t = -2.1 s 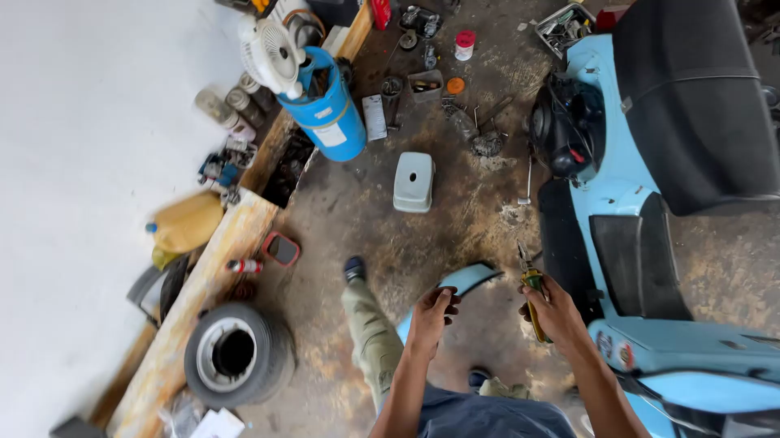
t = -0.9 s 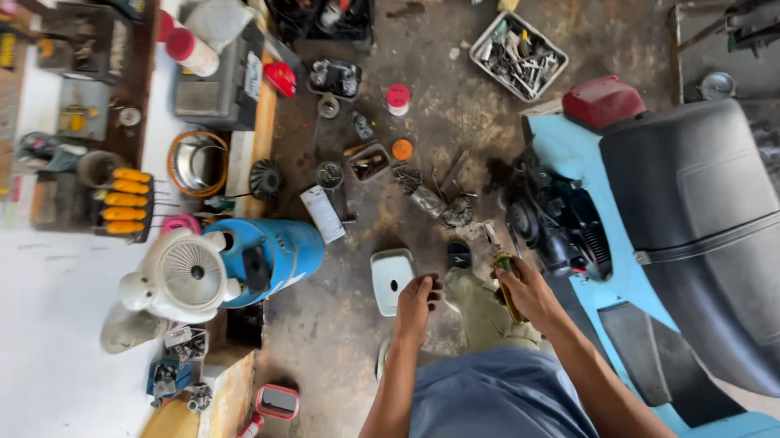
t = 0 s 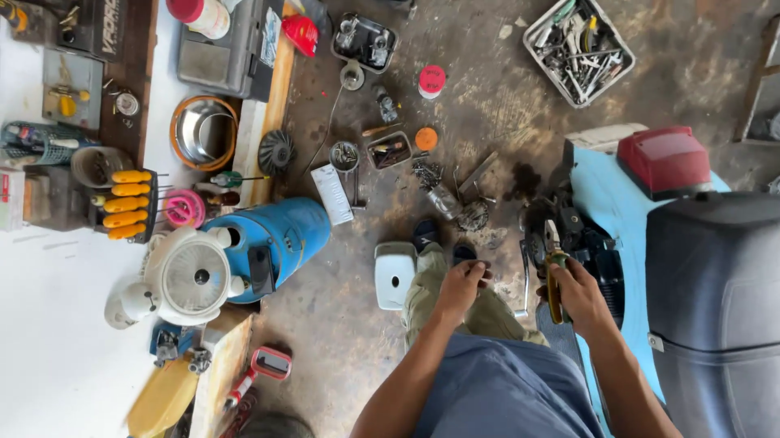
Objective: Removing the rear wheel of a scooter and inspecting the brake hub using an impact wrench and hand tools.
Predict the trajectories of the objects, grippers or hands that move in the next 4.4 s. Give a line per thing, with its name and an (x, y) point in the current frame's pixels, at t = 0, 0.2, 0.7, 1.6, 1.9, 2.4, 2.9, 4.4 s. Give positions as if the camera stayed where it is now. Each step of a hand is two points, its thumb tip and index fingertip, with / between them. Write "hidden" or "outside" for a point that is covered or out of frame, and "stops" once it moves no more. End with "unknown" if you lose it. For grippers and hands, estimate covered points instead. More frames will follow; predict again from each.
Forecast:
green and yellow pliers: (556, 264) (517, 238) (433, 150) (441, 187) (362, 260) outside outside outside
wooden-handled screwdriver: (380, 129) (380, 129) (380, 129) (318, 206) (277, 369) outside outside outside
left hand: (482, 265)/(486, 267) (438, 238)/(442, 236) (367, 143)/(367, 139) (334, 202)/(320, 197) (294, 347)/(267, 352) outside outside outside
right hand: (547, 261)/(550, 257) (518, 239)/(512, 240) (433, 154)/(431, 150) (440, 195)/(439, 198) (373, 273)/(371, 271) outside outside outside

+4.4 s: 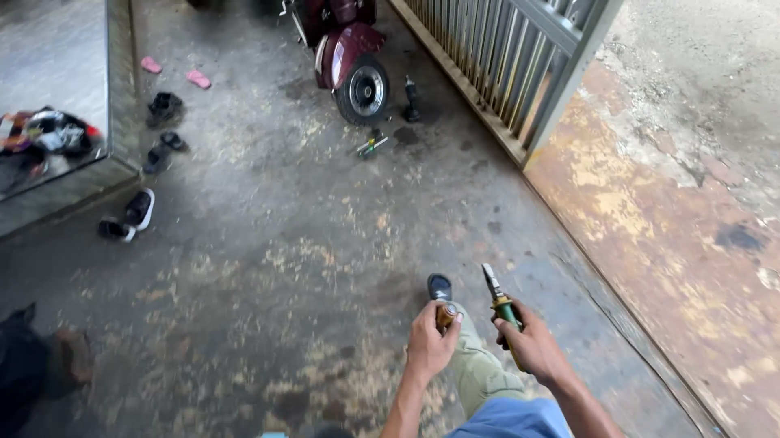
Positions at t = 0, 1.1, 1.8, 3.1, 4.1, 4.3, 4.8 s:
green and yellow pliers: (503, 307) (347, 32) (364, 41) (376, 73) stops
wooden-handled screwdriver: (446, 316) (319, 26) (354, 45) (378, 83) stops
left hand: (459, 317)/(450, 308) (328, 36)/(324, 37) (361, 54)/(358, 52) (384, 85)/(379, 85) (380, 80)/(376, 82) stops
right hand: (503, 324)/(499, 303) (345, 35)/(345, 37) (363, 44)/(368, 40) (375, 82)/(375, 69) stops

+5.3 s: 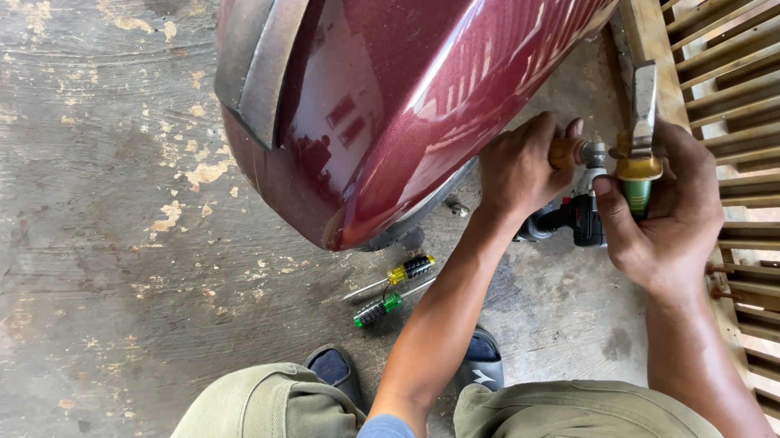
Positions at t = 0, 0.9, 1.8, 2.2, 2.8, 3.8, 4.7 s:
green and yellow pliers: (639, 165) (626, 169) (621, 169) (617, 170) (622, 179) (608, 179) (628, 178)
left hand: (577, 126)/(557, 147) (574, 119)/(549, 143) (575, 117)/(548, 137) (576, 117)/(549, 138) (583, 117)/(560, 137) (572, 114)/(552, 130) (581, 113)/(561, 134)
right hand: (606, 180)/(654, 127) (600, 189)/(641, 134) (595, 190)/(635, 132) (593, 190)/(631, 133) (613, 199)/(645, 149) (601, 200)/(628, 150) (610, 199)/(646, 145)

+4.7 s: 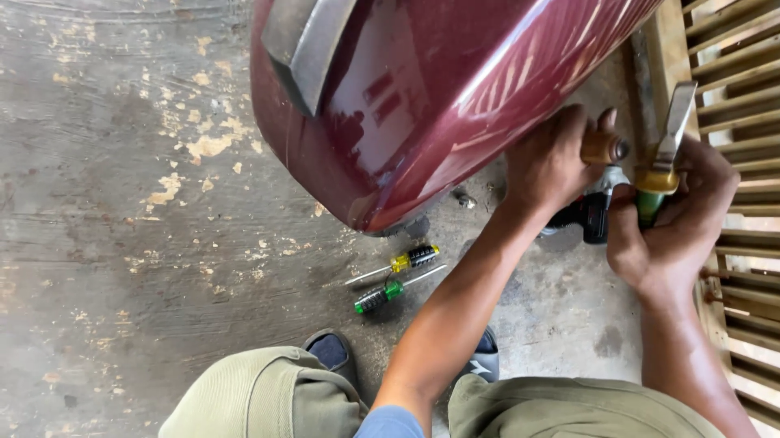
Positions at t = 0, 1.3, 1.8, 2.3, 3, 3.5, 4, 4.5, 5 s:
green and yellow pliers: (658, 178) (639, 180) (638, 181) (636, 179) (637, 177) (639, 179) (668, 211) (671, 226) (674, 219)
wooden-handled screwdriver: (596, 147) (585, 143) (585, 145) (585, 144) (581, 143) (581, 167) (576, 168) (569, 161) (593, 171)
left hand: (610, 109)/(585, 130) (593, 109)/(576, 127) (594, 112)/(576, 133) (597, 113)/(575, 130) (595, 112)/(574, 118) (591, 149)/(573, 125) (588, 141)/(573, 144) (583, 143)/(564, 153) (607, 144)/(583, 158)
right hand: (636, 199)/(682, 144) (623, 200)/(664, 145) (623, 201)/(664, 146) (623, 200)/(661, 146) (622, 198)/(662, 143) (623, 200)/(663, 146) (651, 228)/(695, 184) (650, 238)/(705, 210) (650, 234)/(709, 199)

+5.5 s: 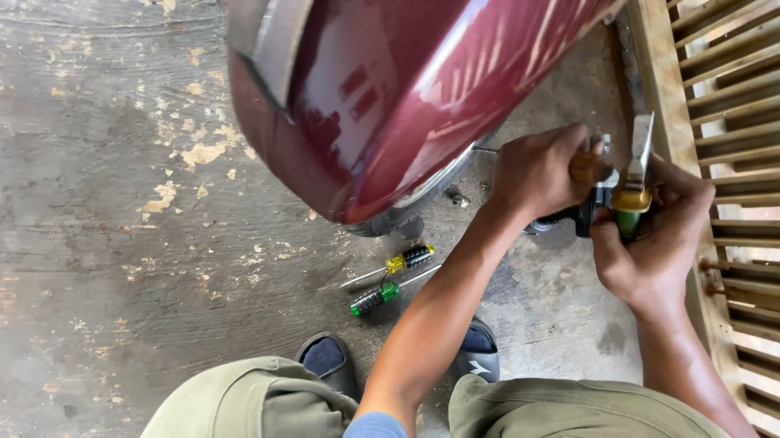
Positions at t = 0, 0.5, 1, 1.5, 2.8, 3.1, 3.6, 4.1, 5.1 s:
green and yellow pliers: (633, 196) (598, 226) (543, 216) (515, 216) (501, 189) (520, 171) (492, 194) (483, 204) (445, 225)
wooden-handled screwdriver: (584, 167) (588, 230) (563, 252) (561, 265) stops
left hand: (596, 150)/(586, 146) (541, 245)/(542, 226) (462, 164)/(469, 154) (457, 152)/(466, 138) (464, 165)/(470, 154) (459, 169)/(464, 161) (450, 168)/(455, 163) (450, 173)/(453, 170) (449, 170)/(451, 169)
right hand: (618, 222)/(660, 171) (557, 240)/(598, 207) (513, 231)/(529, 201) (496, 230)/(505, 204) (483, 217)/(493, 201) (483, 192)/(482, 184) (472, 222)/(472, 214) (465, 240)/(469, 223) (438, 255)/(449, 240)

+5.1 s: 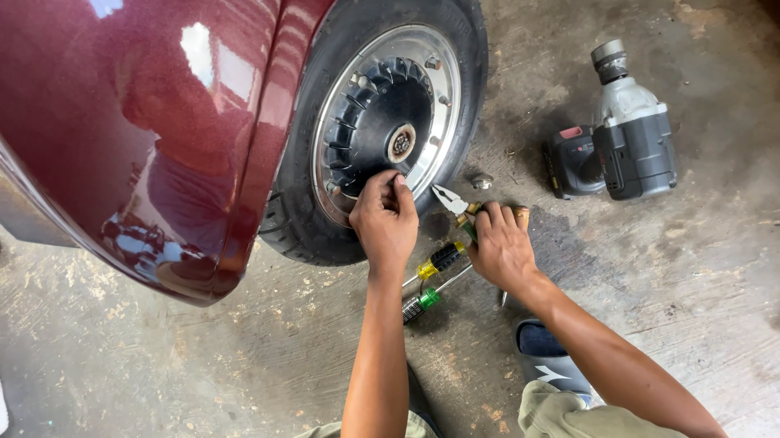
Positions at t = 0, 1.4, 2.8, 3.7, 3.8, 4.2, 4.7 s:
green and yellow pliers: (464, 215) (479, 251) stops
cordless impact wrench: (633, 140) (549, 174) (475, 176) (478, 179) (480, 178) (518, 206) (489, 198)
left hand: (396, 178)/(398, 175) (461, 190)/(467, 175) (417, 166)/(432, 153) (416, 184)/(426, 164) (414, 184)/(425, 163) (426, 186)/(436, 167) (422, 184)/(424, 174)
right hand: (476, 246)/(483, 227) (518, 205)/(523, 204) (488, 193)/(485, 159) (477, 212)/(487, 198) (473, 214)/(482, 199) (508, 245)/(512, 227) (490, 222)/(492, 200)

